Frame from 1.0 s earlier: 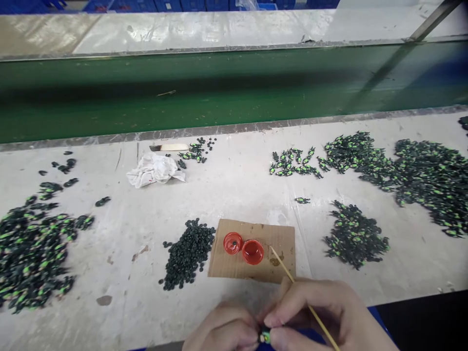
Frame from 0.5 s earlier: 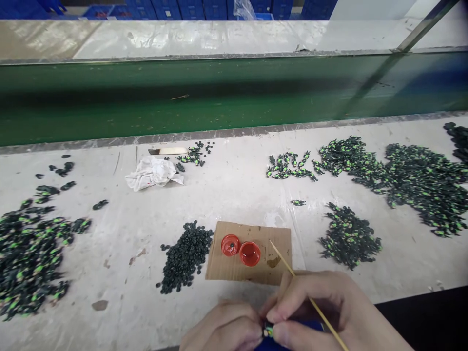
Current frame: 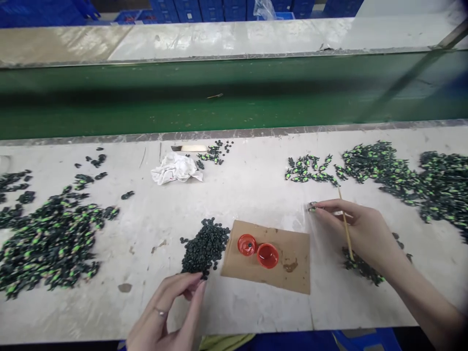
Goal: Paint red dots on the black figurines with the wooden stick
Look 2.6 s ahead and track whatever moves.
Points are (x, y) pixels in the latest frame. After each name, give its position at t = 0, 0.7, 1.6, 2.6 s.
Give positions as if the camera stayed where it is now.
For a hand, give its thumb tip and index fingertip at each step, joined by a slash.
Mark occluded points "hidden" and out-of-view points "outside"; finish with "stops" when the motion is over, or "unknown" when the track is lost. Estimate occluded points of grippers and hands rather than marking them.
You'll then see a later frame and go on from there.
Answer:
thin wooden stick: (346, 225) (366, 233) (417, 294) (327, 275)
black and green figurine: (312, 207) (313, 218) stops
right hand: (317, 209)/(315, 211) (333, 221)/(333, 218) (357, 235)/(326, 229) (285, 258)/(282, 274)

